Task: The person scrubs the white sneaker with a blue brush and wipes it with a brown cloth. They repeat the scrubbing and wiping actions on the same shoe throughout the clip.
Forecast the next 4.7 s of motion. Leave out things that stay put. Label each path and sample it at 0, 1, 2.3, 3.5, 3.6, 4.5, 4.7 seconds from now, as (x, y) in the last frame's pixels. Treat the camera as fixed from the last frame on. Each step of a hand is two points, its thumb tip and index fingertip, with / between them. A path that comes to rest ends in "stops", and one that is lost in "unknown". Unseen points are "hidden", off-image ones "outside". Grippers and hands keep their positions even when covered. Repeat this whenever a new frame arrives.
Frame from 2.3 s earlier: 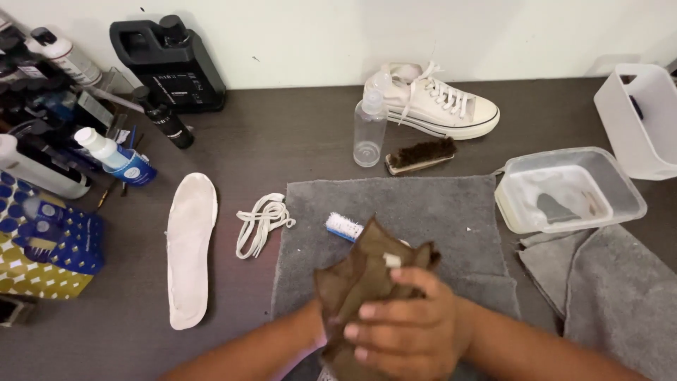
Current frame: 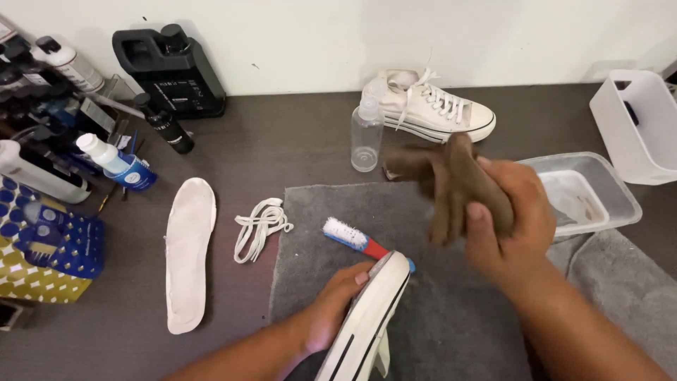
blue and red scrub brush: (365, 243) (357, 243) (408, 242) (412, 243) (413, 267) (417, 261) (414, 249)
left hand: (369, 275)/(389, 286) (367, 272)/(385, 286) (370, 272)/(376, 296) (372, 278)/(380, 295) (376, 281)/(386, 296) (375, 281)/(384, 299) (374, 283)/(380, 299)
right hand: (472, 208)/(477, 170) (386, 263)/(388, 256) (413, 218)/(422, 229) (413, 217)/(421, 229) (409, 228)/(423, 243) (413, 225)/(430, 239) (416, 218)/(432, 232)

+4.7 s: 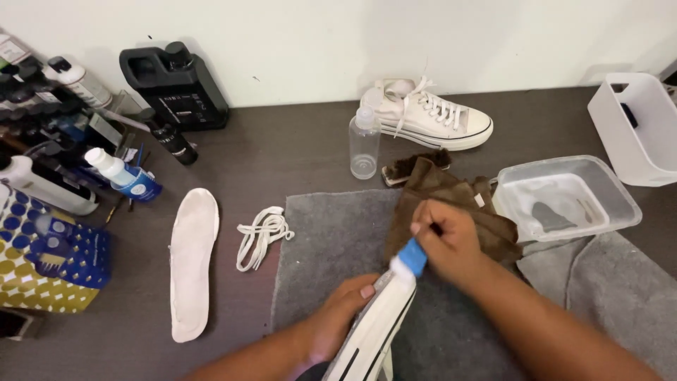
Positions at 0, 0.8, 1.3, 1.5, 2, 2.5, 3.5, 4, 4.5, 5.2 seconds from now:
blue and red scrub brush: (413, 254) (414, 287) (416, 271) (417, 269) (416, 291) (414, 249) (412, 287) (413, 251) (410, 277) (416, 255)
left hand: (375, 288)/(381, 305) (376, 287)/(390, 302) (374, 285)/(390, 300) (376, 288)/(386, 303) (378, 287)/(389, 302) (375, 287)/(387, 301) (374, 281)/(382, 298) (369, 279)/(381, 293) (371, 282)/(379, 299) (371, 278)/(384, 291)
right hand: (414, 223)/(431, 237) (411, 238)/(429, 254) (416, 231)/(433, 246) (419, 230)/(435, 244) (415, 242)/(429, 255) (419, 222)/(435, 237) (412, 241)/(428, 255) (419, 224)/(431, 240) (416, 238)/(428, 253) (423, 224)/(434, 240)

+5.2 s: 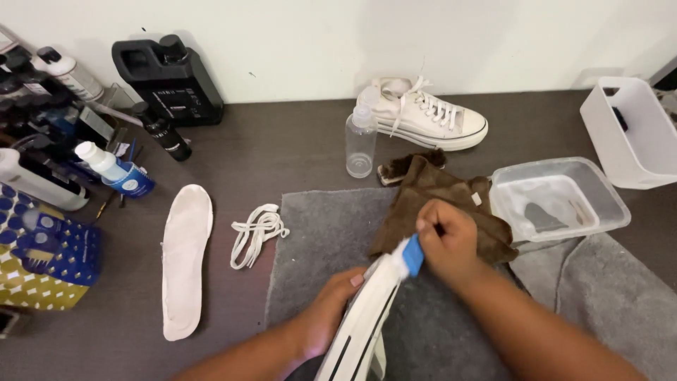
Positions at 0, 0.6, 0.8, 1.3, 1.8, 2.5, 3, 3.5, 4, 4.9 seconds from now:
blue and red scrub brush: (411, 253) (408, 284) (410, 278) (393, 317) (407, 266) (405, 279) (409, 247) (411, 265) (410, 291) (413, 252)
right hand: (418, 222)/(429, 238) (414, 243)/(421, 257) (416, 239)/(419, 252) (410, 264)/(407, 272) (414, 231)/(419, 248) (399, 230)/(408, 245) (403, 221)/(413, 237) (407, 224)/(417, 242) (404, 236)/(418, 254) (410, 220)/(422, 237)

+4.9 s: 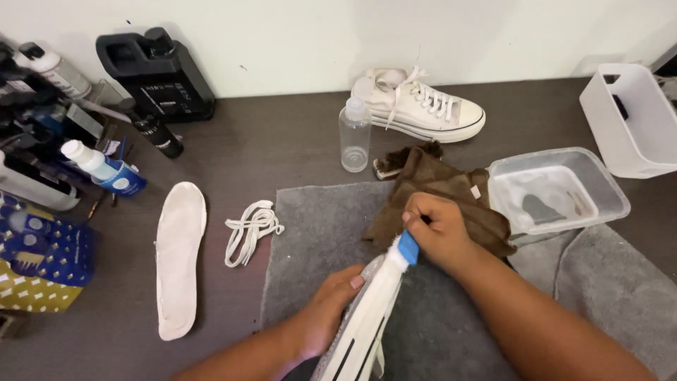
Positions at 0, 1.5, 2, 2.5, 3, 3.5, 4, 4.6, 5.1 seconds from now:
blue and red scrub brush: (407, 247) (407, 245) (410, 268) (408, 290) (407, 245) (406, 266) (404, 298) (411, 259) (408, 287)
right hand: (404, 214)/(417, 232) (406, 214)/(419, 235) (405, 223)/(419, 243) (402, 236)/(416, 254) (407, 215)/(419, 234) (401, 225)/(414, 244) (403, 244)/(411, 258) (407, 219)/(420, 240) (401, 232)/(417, 251)

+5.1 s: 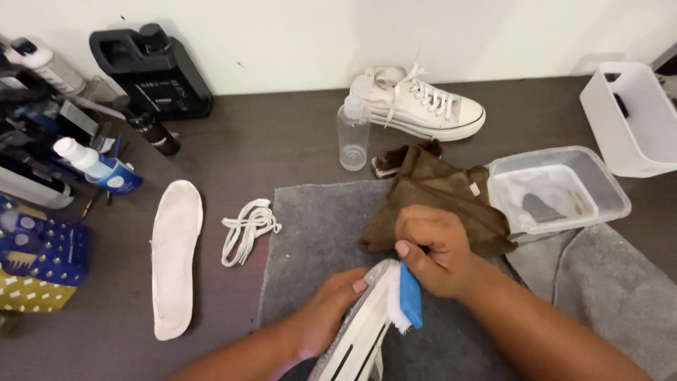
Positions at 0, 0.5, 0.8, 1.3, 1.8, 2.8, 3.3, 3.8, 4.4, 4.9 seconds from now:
blue and red scrub brush: (407, 290) (415, 257) (406, 289) (397, 253) (385, 294) (399, 255) (402, 288) (404, 315) (418, 274) (406, 243)
left hand: (366, 281)/(381, 296) (366, 281)/(379, 297) (368, 281)/(380, 300) (368, 280)/(380, 299) (368, 283)/(381, 301) (365, 279)/(379, 296) (366, 281)/(375, 301) (368, 280)/(374, 299) stops
right hand: (401, 234)/(416, 253) (403, 222)/(420, 241) (400, 236)/(416, 254) (402, 218)/(419, 238) (400, 233)/(415, 253) (403, 218)/(420, 238) (405, 230)/(420, 250) (402, 244)/(413, 261) (407, 223)/(418, 244) (408, 200)/(428, 228)

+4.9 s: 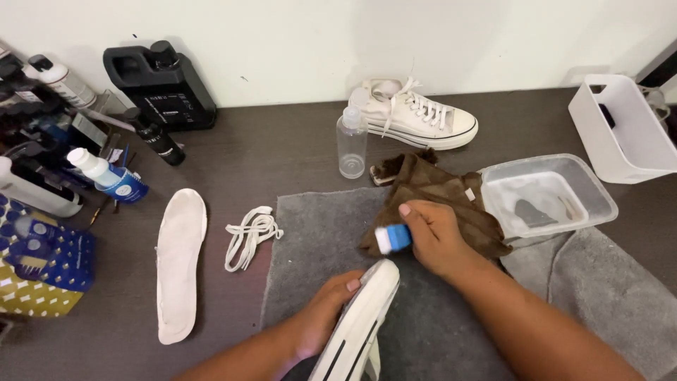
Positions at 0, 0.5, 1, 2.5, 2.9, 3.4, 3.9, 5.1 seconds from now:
white sneaker with black sole stripes: (357, 324) (351, 322) (353, 323) (356, 323) (354, 325) (351, 328) (337, 368) (349, 329)
blue and red scrub brush: (397, 237) (337, 238) (337, 256) stops
brown cloth: (435, 197) (435, 197) (416, 206) (373, 217) (342, 305) (363, 241) (334, 306) (379, 218)
left hand: (360, 280)/(367, 301) (355, 281)/(374, 297) (358, 279)/(386, 286) (358, 279)/(377, 298) (353, 278)/(379, 300) (359, 281)/(376, 293) (360, 285)/(383, 288) (358, 278)/(386, 286)
right hand: (403, 206)/(423, 233) (362, 249)/(367, 245) (401, 234)/(418, 183) (424, 235)/(402, 205) (353, 366)/(348, 360) (396, 243)/(398, 243) (362, 368)/(329, 305) (399, 237)/(395, 205)

